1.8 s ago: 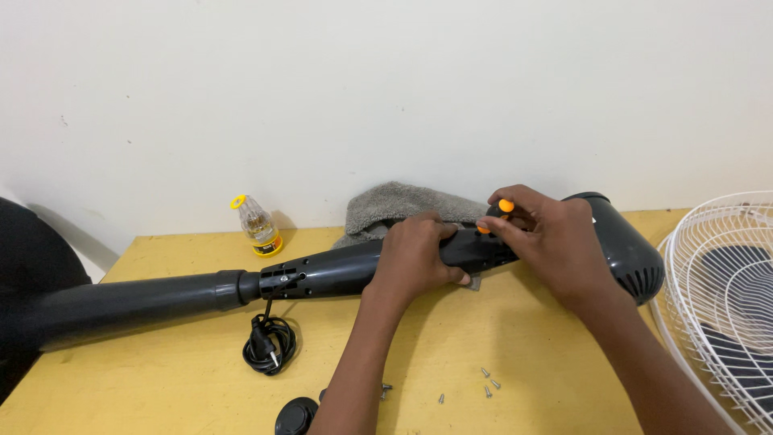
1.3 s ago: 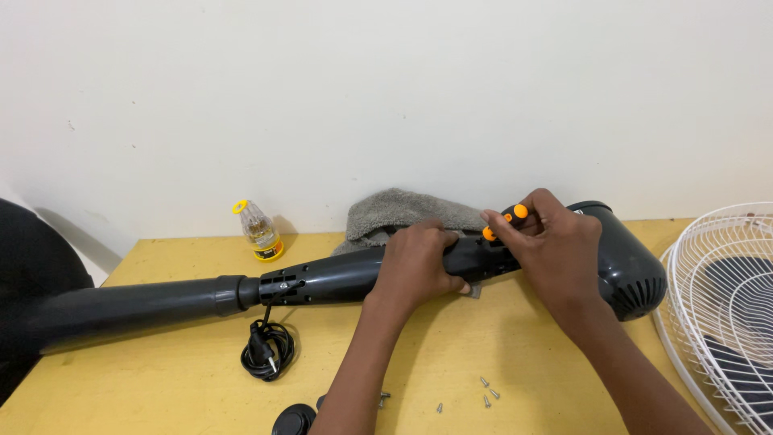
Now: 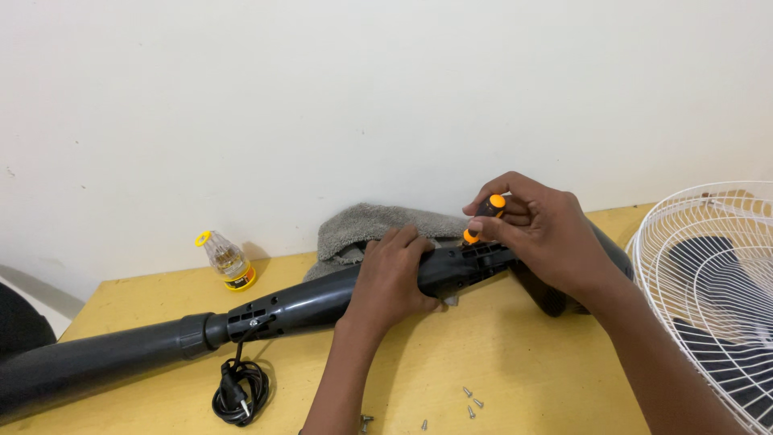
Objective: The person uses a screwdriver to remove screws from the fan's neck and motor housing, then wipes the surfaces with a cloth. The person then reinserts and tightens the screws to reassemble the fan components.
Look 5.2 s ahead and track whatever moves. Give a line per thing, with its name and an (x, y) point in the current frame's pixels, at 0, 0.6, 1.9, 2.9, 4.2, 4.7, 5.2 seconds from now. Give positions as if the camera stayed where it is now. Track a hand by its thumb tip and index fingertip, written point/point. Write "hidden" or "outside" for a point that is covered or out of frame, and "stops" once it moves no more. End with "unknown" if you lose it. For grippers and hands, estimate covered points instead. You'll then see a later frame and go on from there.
orange and black screwdriver: (486, 217) (470, 237) (468, 241) (473, 235) (470, 346) (460, 345) (471, 319)
left hand: (440, 311)/(430, 252) (440, 310)/(433, 251) (441, 308)/(431, 248) (440, 309)/(430, 250) (422, 306)/(423, 247) (423, 300)/(418, 243) (422, 298)/(414, 250)
right hand: (475, 224)/(476, 212) (462, 254)/(472, 241) (451, 255)/(481, 243) (448, 236)/(481, 243) (465, 380)/(472, 374) (458, 372)/(466, 369) (452, 341)/(455, 340)

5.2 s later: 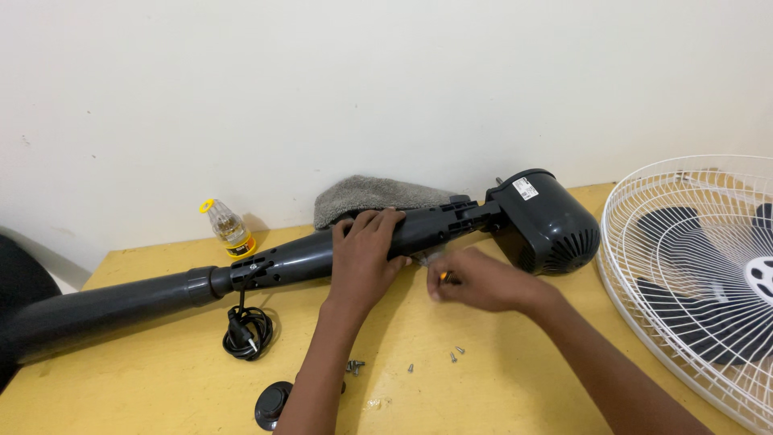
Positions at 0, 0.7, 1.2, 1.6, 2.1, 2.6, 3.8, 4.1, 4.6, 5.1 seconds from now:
orange and black screwdriver: (448, 277) (469, 221) (469, 209) (460, 210) (454, 216) (447, 220) (462, 217) (441, 216) (447, 212) (437, 214)
right hand: (431, 296)/(434, 296) (443, 225)/(455, 223) (461, 206)/(452, 184) (453, 211)/(448, 194) (445, 220)/(443, 203) (439, 222)/(443, 198) (463, 212)/(467, 188) (439, 220)/(428, 182) (439, 215)/(452, 191) (433, 224)/(433, 194)

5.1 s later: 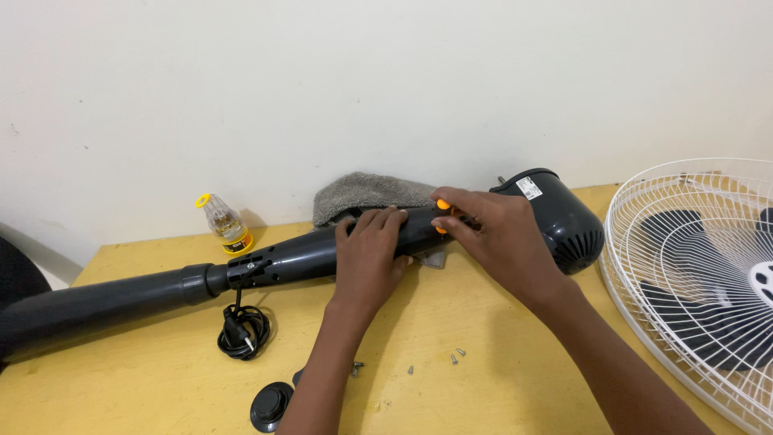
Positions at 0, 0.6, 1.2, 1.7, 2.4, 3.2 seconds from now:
left hand: (406, 261)/(402, 216) (408, 262)/(404, 216) (407, 259)/(403, 215) (407, 260)/(402, 214) (393, 264)/(405, 213) (391, 266)/(404, 214)
right hand: (438, 225)/(438, 194) (458, 223)/(439, 186) (438, 218)/(439, 183) (448, 221)/(474, 209) (452, 222)/(439, 186) (463, 222)/(442, 182)

